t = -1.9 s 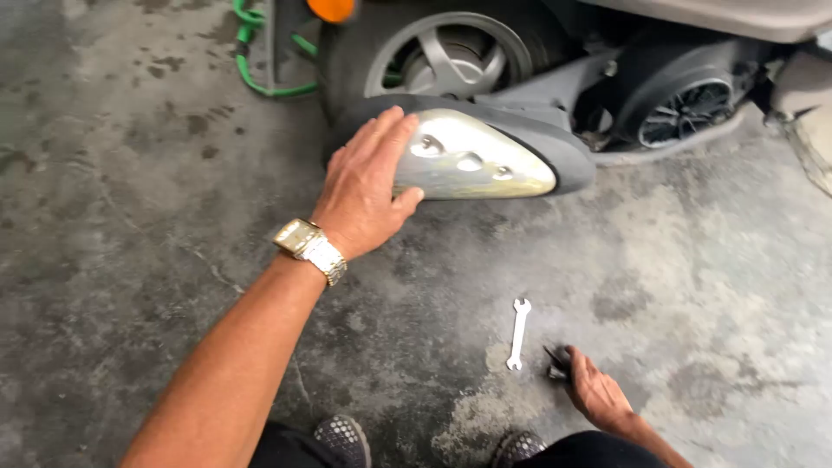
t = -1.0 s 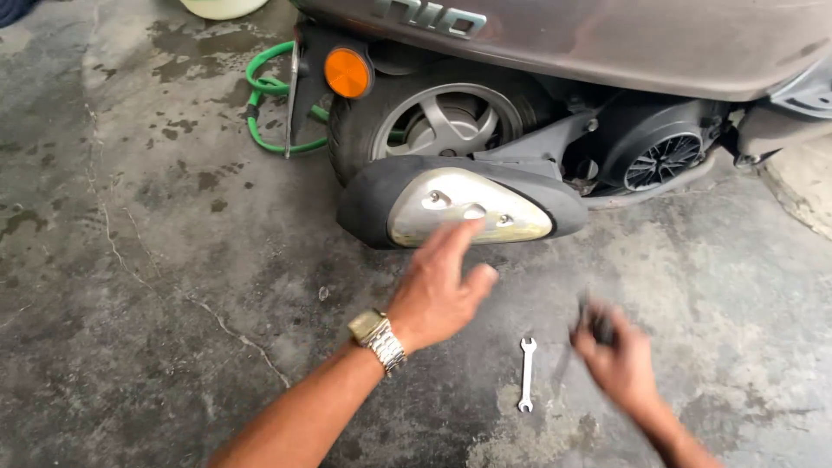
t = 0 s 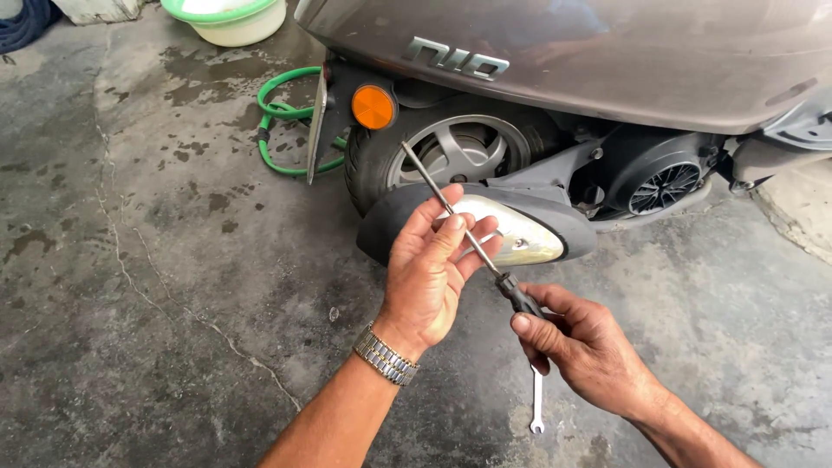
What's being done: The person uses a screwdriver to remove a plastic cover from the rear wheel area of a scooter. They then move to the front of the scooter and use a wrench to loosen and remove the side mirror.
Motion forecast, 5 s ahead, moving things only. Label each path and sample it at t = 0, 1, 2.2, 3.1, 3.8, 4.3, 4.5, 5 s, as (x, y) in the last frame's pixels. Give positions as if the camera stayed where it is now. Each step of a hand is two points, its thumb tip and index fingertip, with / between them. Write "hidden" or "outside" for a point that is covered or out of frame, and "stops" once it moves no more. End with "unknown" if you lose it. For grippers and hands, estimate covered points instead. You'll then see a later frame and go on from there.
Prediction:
black-handled screwdriver: (501, 278) (519, 283) (504, 251) (496, 246) (488, 235) (481, 240) stops
left hand: (460, 221)/(459, 194) (487, 235)/(491, 217) (475, 251)/(464, 185) (465, 236)/(460, 192) (459, 231)/(458, 190) stops
right hand: (518, 324)/(506, 300) (547, 305)/(525, 302) (512, 267)/(517, 246) (502, 249)/(505, 241) (496, 228)/(500, 218) (484, 242)/(487, 232) (472, 259)/(481, 240) (479, 262)/(477, 241)

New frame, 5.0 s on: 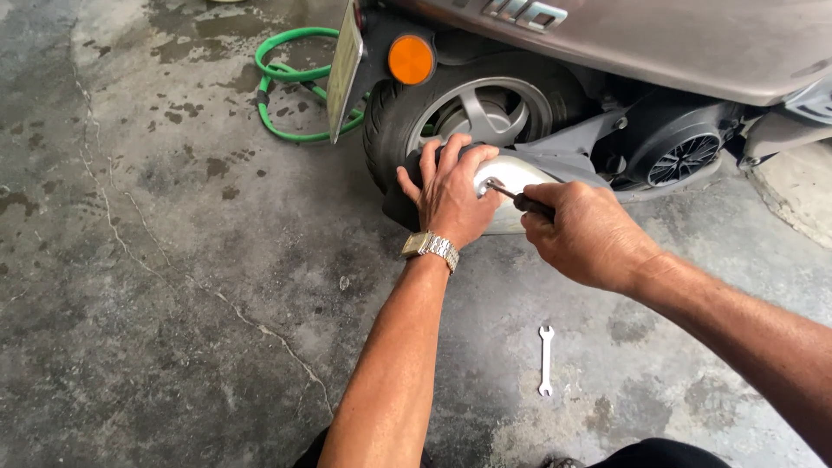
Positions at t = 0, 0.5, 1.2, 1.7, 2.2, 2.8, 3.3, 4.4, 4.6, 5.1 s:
right hand: (525, 218)/(519, 199) (524, 207)/(537, 192) (520, 206)/(532, 185) (533, 220)/(520, 201) (524, 197)/(543, 198) (536, 184)/(541, 176) (539, 227)/(529, 196) (528, 207)/(553, 193) (530, 216)/(536, 213) (533, 201)/(529, 217)

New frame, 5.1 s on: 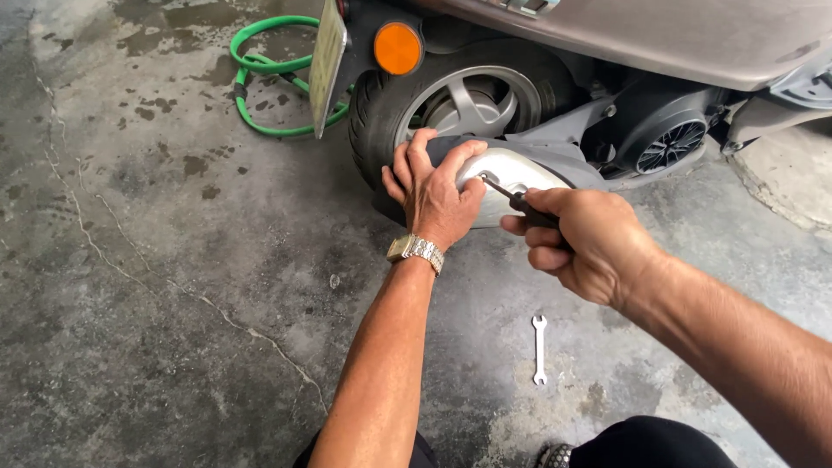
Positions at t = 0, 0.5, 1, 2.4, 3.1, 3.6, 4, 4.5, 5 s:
left hand: (474, 184)/(480, 148) (473, 184)/(479, 148) (475, 182)/(481, 147) (472, 186)/(482, 154) (477, 185)/(482, 153) (477, 185)/(480, 155) (480, 187)/(487, 154) (482, 191)/(490, 172) (484, 188)/(491, 180)
right hand: (528, 196)/(524, 212) (512, 208)/(520, 184) (534, 226)/(532, 217) (526, 220)/(539, 164) (531, 204)/(562, 185) (525, 204)/(561, 179) (529, 228)/(530, 215) (544, 211)/(527, 205) (540, 203)/(538, 191)

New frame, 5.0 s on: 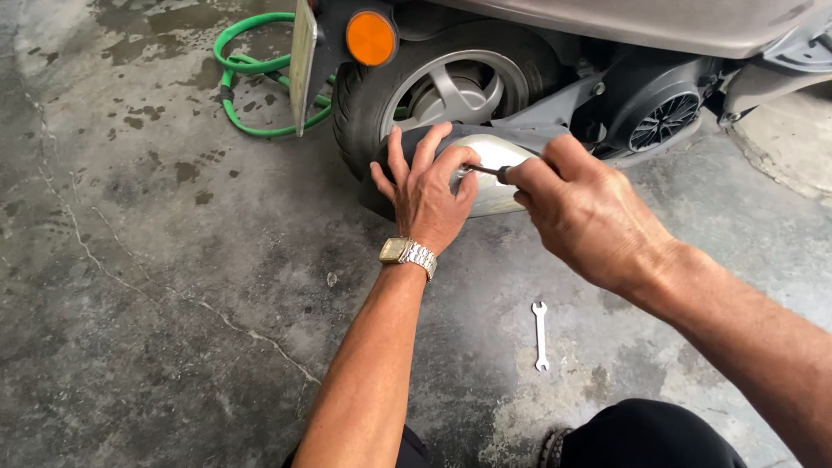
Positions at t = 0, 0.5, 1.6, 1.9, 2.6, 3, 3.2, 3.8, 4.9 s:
right hand: (522, 190)/(518, 178) (532, 194)/(509, 180) (519, 203)/(506, 195) (513, 180)/(544, 172) (512, 195)/(501, 197) (516, 205)/(544, 191) (514, 202)/(507, 196) (507, 218)/(508, 187) (507, 216)/(521, 164)

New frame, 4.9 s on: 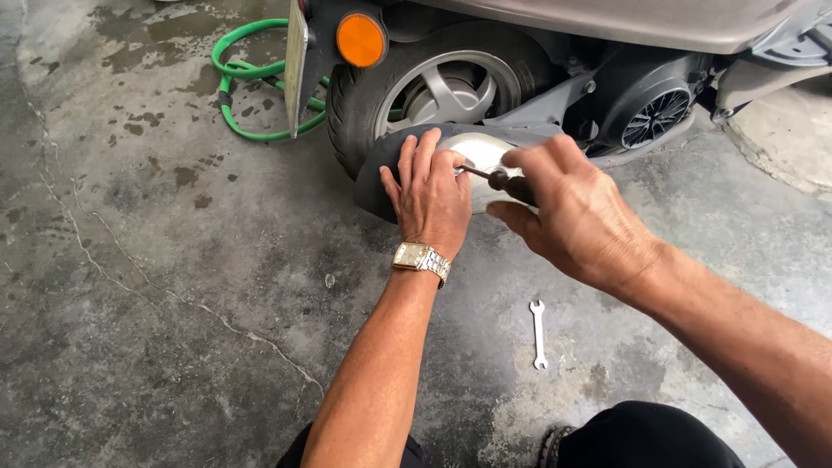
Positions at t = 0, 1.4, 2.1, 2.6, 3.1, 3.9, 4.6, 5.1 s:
black-handled screwdriver: (501, 181) (508, 189) (516, 184) (529, 178) (604, 188) (585, 202) (579, 203) (558, 206)
left hand: (466, 178)/(461, 167) (469, 179)/(459, 177) (468, 180)/(467, 171) (469, 178)/(464, 171) (485, 141)/(479, 135) (510, 159)/(515, 139) (532, 180)/(503, 125) (529, 189)/(493, 133)
right hand: (495, 212)/(508, 160) (533, 211)/(511, 203) (532, 204)/(518, 193) (542, 191)/(551, 167) (617, 193)/(628, 181) (597, 206)/(601, 202) (588, 210)/(592, 201) (565, 208)/(555, 213)

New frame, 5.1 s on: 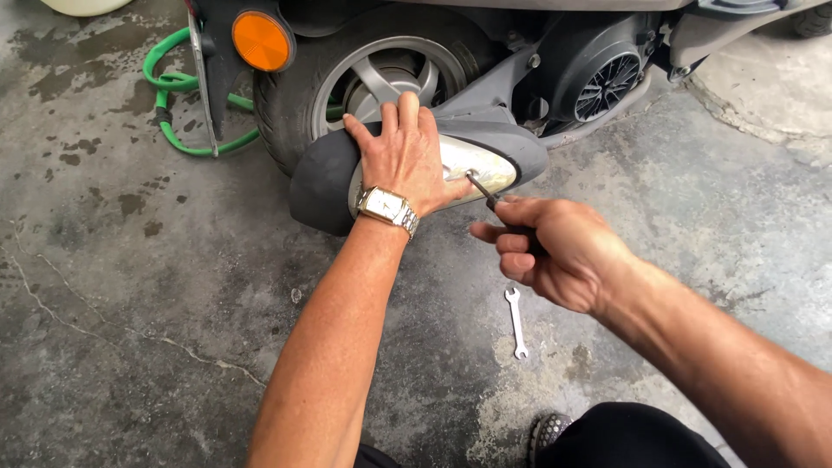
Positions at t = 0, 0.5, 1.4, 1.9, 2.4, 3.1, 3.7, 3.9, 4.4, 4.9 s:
black-handled screwdriver: (497, 204) (492, 204) (490, 206) (477, 198) (488, 203) (487, 207) (497, 202) (494, 203) (493, 209) (502, 200)
left hand: (472, 185)/(424, 129) (477, 189)/(416, 128) (471, 188)/(418, 127) (469, 186)/(419, 127) (465, 182)/(417, 127) stops
right hand: (501, 208)/(498, 210) (495, 208)/(487, 197) (493, 214)/(485, 197) (494, 240)/(487, 198) (493, 206)/(491, 201) (495, 209)/(499, 208) (514, 201)/(505, 194) (493, 222)/(488, 231) (505, 210)/(493, 228) (529, 194)/(520, 199)

